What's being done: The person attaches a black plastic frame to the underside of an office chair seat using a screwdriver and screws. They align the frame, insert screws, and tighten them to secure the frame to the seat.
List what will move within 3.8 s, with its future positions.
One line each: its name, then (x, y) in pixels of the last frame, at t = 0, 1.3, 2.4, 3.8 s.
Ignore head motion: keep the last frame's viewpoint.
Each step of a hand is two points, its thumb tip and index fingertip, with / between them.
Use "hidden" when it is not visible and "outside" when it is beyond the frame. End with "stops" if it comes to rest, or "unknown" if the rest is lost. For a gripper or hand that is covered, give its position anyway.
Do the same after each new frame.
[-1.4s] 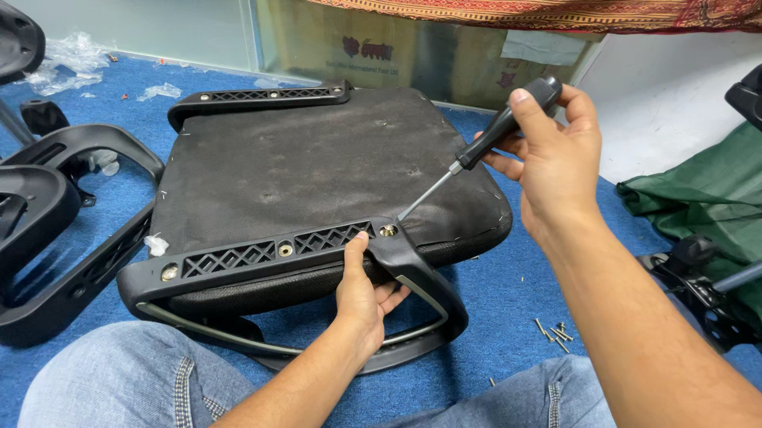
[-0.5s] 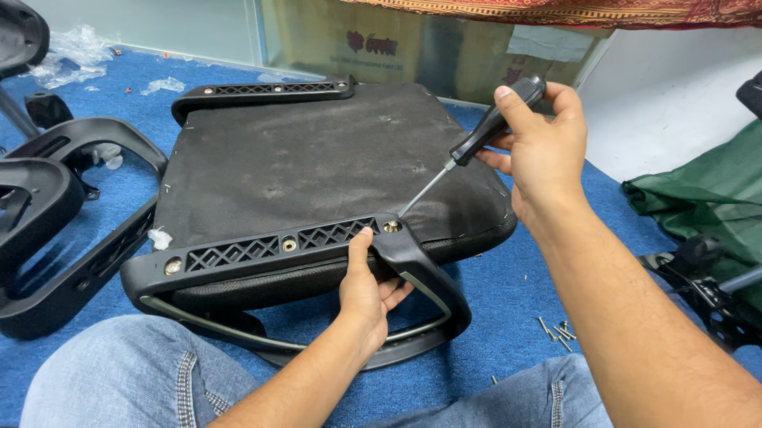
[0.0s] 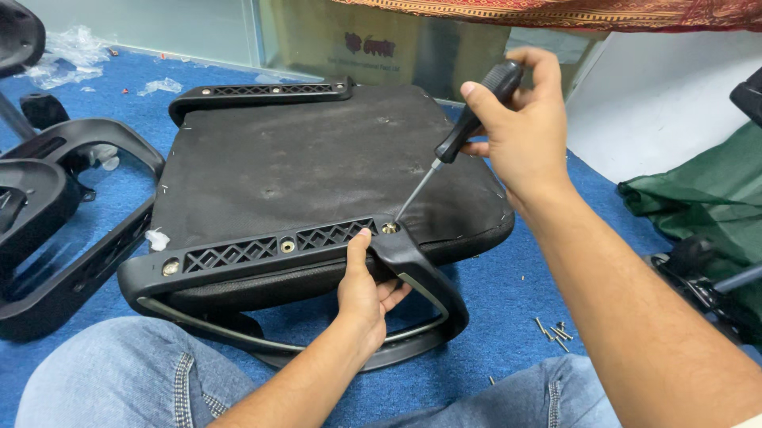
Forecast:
black-handled screwdriver: (455, 140) (433, 140) (448, 147) (442, 140)
right hand: (469, 89)/(509, 56) (437, 80)/(445, 70) (466, 116)/(475, 95) (452, 112)/(456, 88)

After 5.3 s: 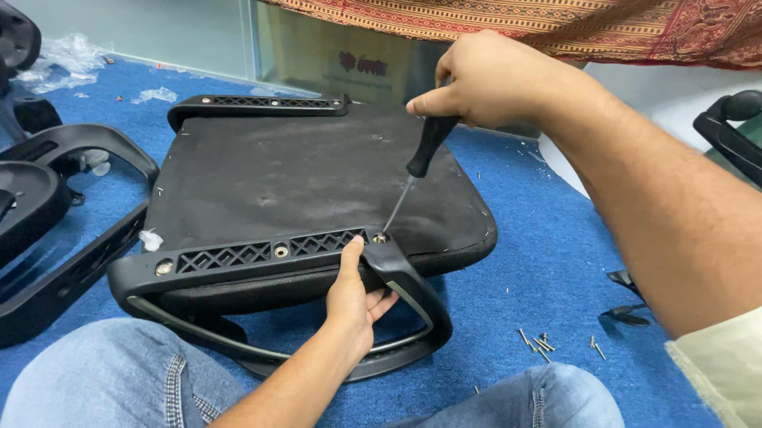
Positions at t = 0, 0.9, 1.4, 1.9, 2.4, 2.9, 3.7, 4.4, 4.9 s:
black-handled screwdriver: (421, 160) (435, 162) (437, 168) (416, 153) (417, 153) (421, 157) (426, 162) stops
right hand: (422, 115)/(455, 109) (459, 146)/(452, 113) (446, 133)/(482, 130) (429, 132)/(427, 106) (433, 131)/(420, 104) (420, 126)/(449, 106) (436, 138)/(437, 111) (452, 147)/(444, 115) (445, 137)/(453, 104)

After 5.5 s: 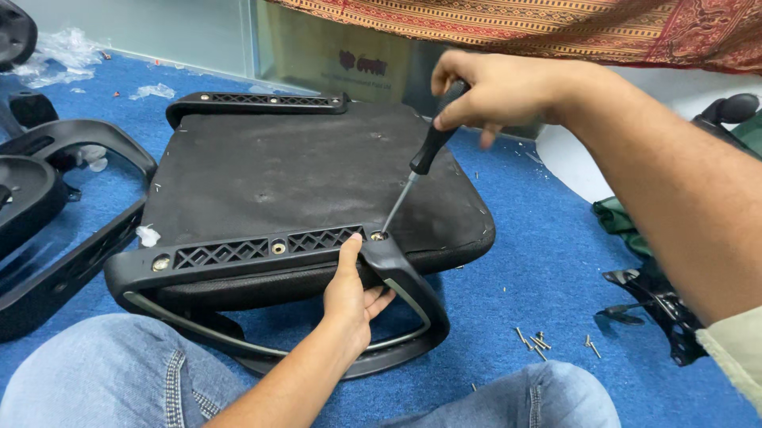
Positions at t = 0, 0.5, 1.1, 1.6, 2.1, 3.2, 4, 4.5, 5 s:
right hand: (436, 126)/(445, 100) (433, 122)/(461, 116) (421, 116)/(463, 118) (455, 140)/(459, 114) (456, 144)/(449, 102) (437, 125)/(470, 117) (428, 128)/(450, 107) (430, 115)/(471, 120) (444, 136)/(443, 113)

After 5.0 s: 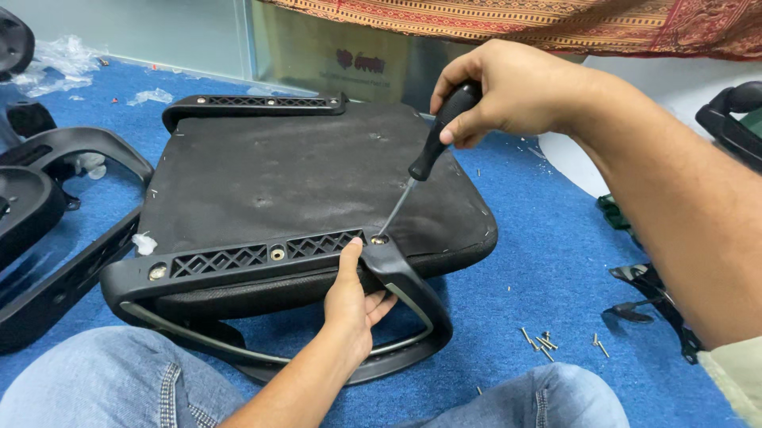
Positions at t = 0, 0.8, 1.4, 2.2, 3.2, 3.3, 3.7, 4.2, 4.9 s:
right hand: (443, 140)/(442, 116) (415, 120)/(448, 116) (424, 124)/(457, 123) (436, 135)/(458, 132) (432, 133)/(454, 122) (424, 120)/(466, 126) (454, 135)/(451, 108) (442, 143)/(447, 107) (430, 136)/(434, 97)

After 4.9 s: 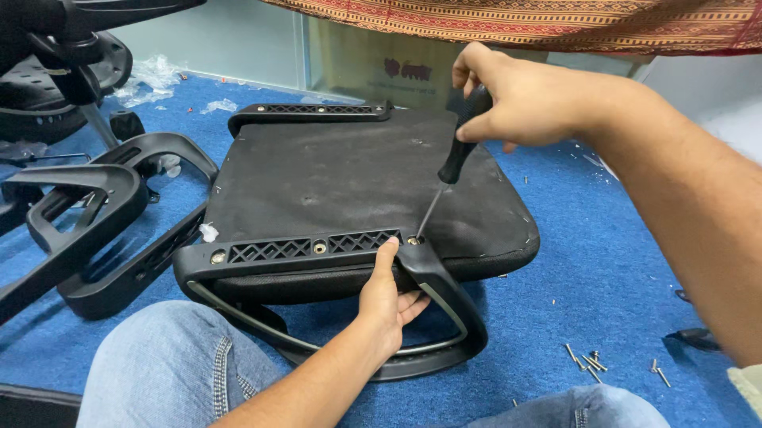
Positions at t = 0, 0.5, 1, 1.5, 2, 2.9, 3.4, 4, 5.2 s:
right hand: (459, 136)/(464, 98) (459, 122)/(490, 114) (455, 130)/(474, 121) (467, 141)/(474, 116) (470, 142)/(467, 110) (459, 138)/(491, 132) (489, 162)/(476, 120) (477, 170)/(469, 123) (469, 160)/(462, 132)

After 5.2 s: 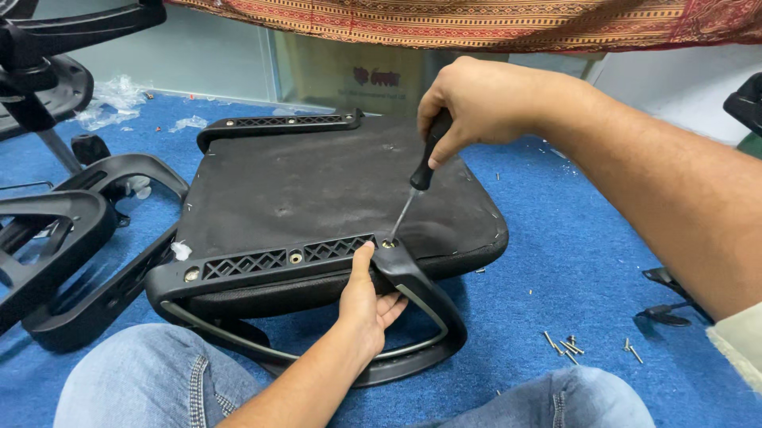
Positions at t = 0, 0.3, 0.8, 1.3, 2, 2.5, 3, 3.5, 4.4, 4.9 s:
black-handled screwdriver: (424, 172) (431, 182) (432, 177) (442, 186) (450, 187) (436, 179) (421, 170) (416, 169) (423, 166) (413, 168)
left hand: (368, 244)/(388, 261) (370, 245)/(387, 263) (368, 244)/(388, 262) (367, 243)/(389, 261) (368, 243)/(388, 263) (368, 242)/(389, 261) (369, 241)/(389, 261) (370, 242)/(391, 267) (383, 245)/(400, 276) (325, 242)/(337, 250)
right hand: (439, 166)/(431, 140) (438, 178)/(444, 136) (453, 170)/(445, 138) (469, 186)/(456, 159) (470, 187)/(462, 158) (466, 177)/(443, 138) (442, 160)/(419, 137) (409, 147)/(408, 133) (418, 141)/(417, 135) (410, 151)/(412, 144)

